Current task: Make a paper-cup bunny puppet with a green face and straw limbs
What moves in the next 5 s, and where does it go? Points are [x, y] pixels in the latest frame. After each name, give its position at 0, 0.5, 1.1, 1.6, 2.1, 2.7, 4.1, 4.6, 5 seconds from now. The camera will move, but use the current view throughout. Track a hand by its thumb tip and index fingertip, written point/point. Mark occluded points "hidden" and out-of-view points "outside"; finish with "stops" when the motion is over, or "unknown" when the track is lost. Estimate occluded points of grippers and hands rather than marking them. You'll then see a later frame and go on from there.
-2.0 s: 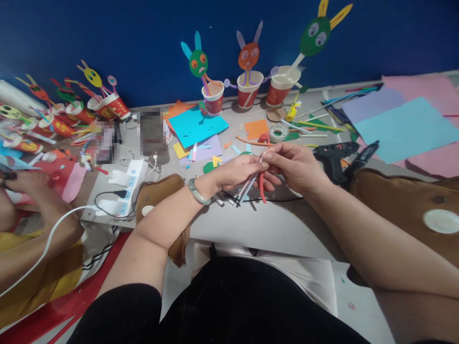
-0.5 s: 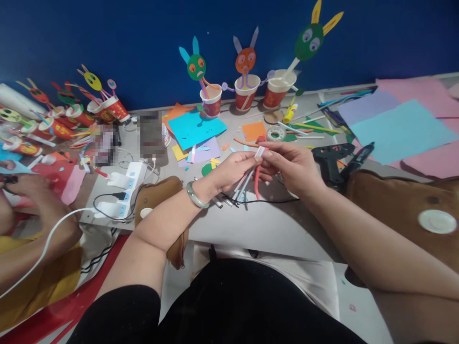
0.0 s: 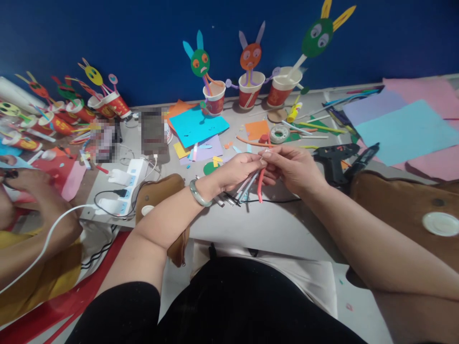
bundle of white and red straws: [254, 178] [258, 177] [256, 177] [247, 158] [248, 162] [255, 165] [259, 173] stops
left hand: [272, 159]/[279, 164] [265, 157]/[278, 168] [277, 160]/[276, 164] [255, 143]/[262, 141] [258, 145]/[266, 146] [263, 151]/[273, 150] [268, 159]/[277, 163] [271, 157]/[276, 163] [279, 157]/[276, 167]
right hand: [262, 154]/[263, 159] [264, 153]/[265, 160] [267, 148]/[264, 153] [251, 171]/[253, 168] [268, 147]/[273, 138] [258, 152]/[262, 155] [262, 154]/[264, 154] [261, 154]/[260, 155] [264, 153]/[265, 159]

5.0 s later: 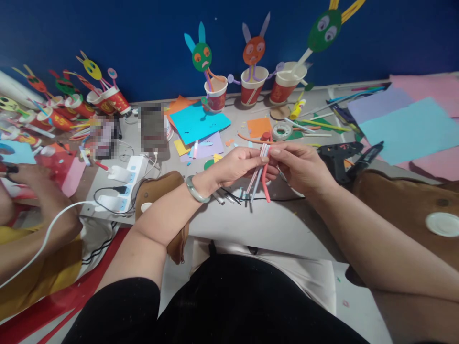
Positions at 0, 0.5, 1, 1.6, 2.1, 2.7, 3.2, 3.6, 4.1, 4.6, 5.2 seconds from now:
bundle of white and red straws: [260, 172] [261, 171] [261, 174] [262, 173] [262, 173] [262, 172] [264, 171] [261, 162] [255, 155] [253, 155] [265, 173]
left hand: [282, 155]/[277, 164] [281, 155]/[279, 164] [281, 157]/[280, 168] [278, 158]/[279, 168] [276, 157]/[279, 164] [280, 156]/[279, 162] [282, 156]/[280, 164] [274, 146]/[275, 153] [263, 141]/[270, 146] [262, 138]/[267, 143] [291, 167]/[276, 179]
right hand: [267, 150]/[266, 156] [266, 151]/[264, 155] [266, 152]/[268, 155] [266, 151]/[270, 154] [265, 150]/[263, 153] [266, 152]/[262, 154] [268, 150]/[262, 152] [265, 147]/[273, 148] [253, 158]/[259, 164] [253, 161]/[273, 167] [269, 159]/[270, 161]

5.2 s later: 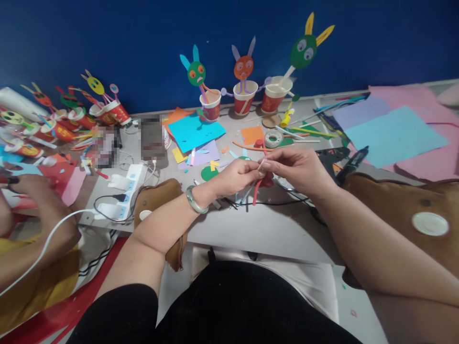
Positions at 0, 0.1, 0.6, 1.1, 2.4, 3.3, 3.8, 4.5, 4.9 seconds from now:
bundle of white and red straws: [257, 179] [257, 181] [257, 184] [255, 187] [253, 177] [253, 181] [253, 187] [241, 166] [240, 163]
left hand: [280, 173]/[269, 184] [281, 175]/[269, 184] [266, 191]/[272, 189] [274, 174]/[268, 182] [277, 159]/[264, 174] [282, 164]/[267, 177] [271, 170]/[267, 177] [250, 149]/[254, 155] [250, 146]/[252, 153]
right hand: [259, 165]/[262, 167] [259, 165]/[263, 169] [261, 168]/[266, 175] [259, 165]/[266, 172] [262, 160]/[263, 162] [259, 163]/[261, 164] [257, 162]/[262, 166] [278, 145]/[277, 139] [276, 138]/[277, 136]

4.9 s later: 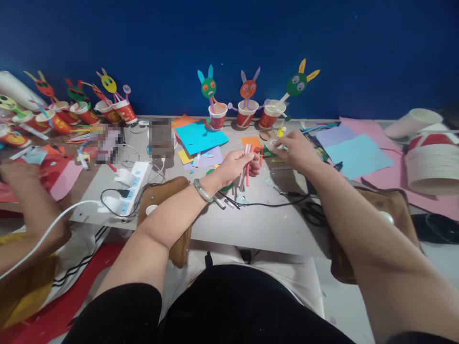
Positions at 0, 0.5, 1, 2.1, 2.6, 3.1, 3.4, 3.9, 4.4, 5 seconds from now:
bundle of white and red straws: [245, 166] [250, 164] [256, 166] [256, 175] [256, 171] [261, 172] [264, 175] [258, 174] [256, 179] [255, 175]
roll of clear tape: [275, 146] [273, 146] [281, 145] [288, 148] [283, 148] [290, 151] [294, 157] [287, 169] [278, 174] [272, 175]
left hand: [254, 152]/[257, 158] [263, 146]/[262, 157] [271, 149]/[264, 165] [271, 169]/[270, 176] [269, 164]/[267, 174] [271, 172]/[272, 177] [274, 177]/[273, 184] [273, 164]/[268, 179] [283, 169]/[268, 182] [278, 163]/[269, 177]
right hand: [273, 149]/[273, 148] [267, 160]/[267, 156] [270, 164]/[274, 159] [287, 153]/[289, 159] [291, 152]/[289, 159] [312, 134]/[308, 146] [315, 132]/[311, 145] [293, 148]/[296, 155] [279, 155]/[282, 162] [271, 155]/[285, 159]

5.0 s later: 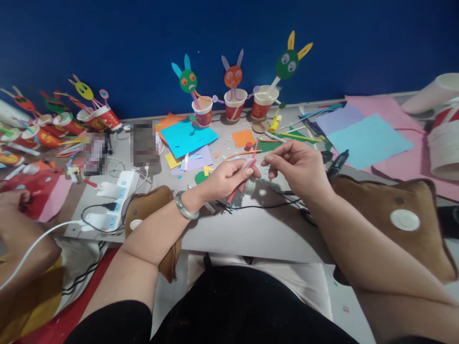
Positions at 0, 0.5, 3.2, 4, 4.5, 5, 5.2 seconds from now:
bundle of white and red straws: [240, 179] [229, 167] [228, 165] [231, 166] [232, 167] [236, 171] [237, 171]
roll of clear tape: [249, 185] [240, 178] [238, 174] [241, 174] [241, 174] [243, 179] [243, 179]
small black thread snips: hidden [282, 188] [272, 153] [257, 163] stops
left hand: [263, 166]/[257, 178] [249, 154]/[248, 167] [245, 153]/[245, 165] [249, 153]/[247, 166] [249, 155]/[250, 166] [256, 161]/[251, 171] [257, 161]/[252, 172]
right hand: [256, 155]/[274, 157] [272, 143]/[298, 138] [262, 155]/[273, 161] [261, 155]/[259, 177] [263, 154]/[260, 176] [259, 158]/[259, 178] [257, 159]/[260, 178]

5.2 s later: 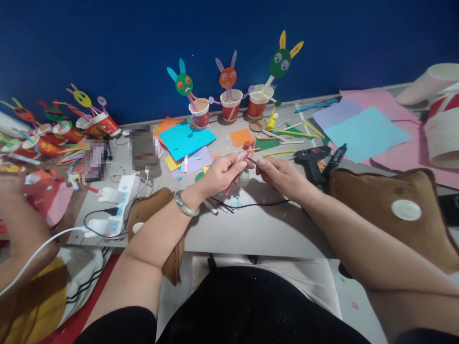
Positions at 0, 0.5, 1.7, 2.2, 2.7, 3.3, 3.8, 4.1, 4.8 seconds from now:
bundle of white and red straws: [236, 170] [236, 171] [224, 161] [225, 162] [226, 163] stops
roll of clear tape: [243, 178] [244, 178] [234, 167] [235, 168] [236, 169] stops
small black thread snips: [256, 163] [257, 164] [265, 175] [272, 173] [275, 170] [275, 173] [273, 175] [273, 175] [269, 177]
left hand: [256, 159]/[251, 170] [256, 161]/[252, 171] [234, 147]/[239, 157] [235, 149]/[242, 157] [239, 149]/[243, 159] [239, 149]/[244, 158] [241, 150]/[243, 160] [240, 150]/[244, 160] [243, 148]/[245, 160]
right hand: [256, 157]/[259, 176] [252, 158]/[261, 175] [259, 169]/[273, 183] [278, 170]/[281, 179] [268, 174]/[277, 175] [265, 176]/[277, 177] [261, 181]/[277, 180] [263, 182]/[279, 178] [265, 183]/[274, 177]

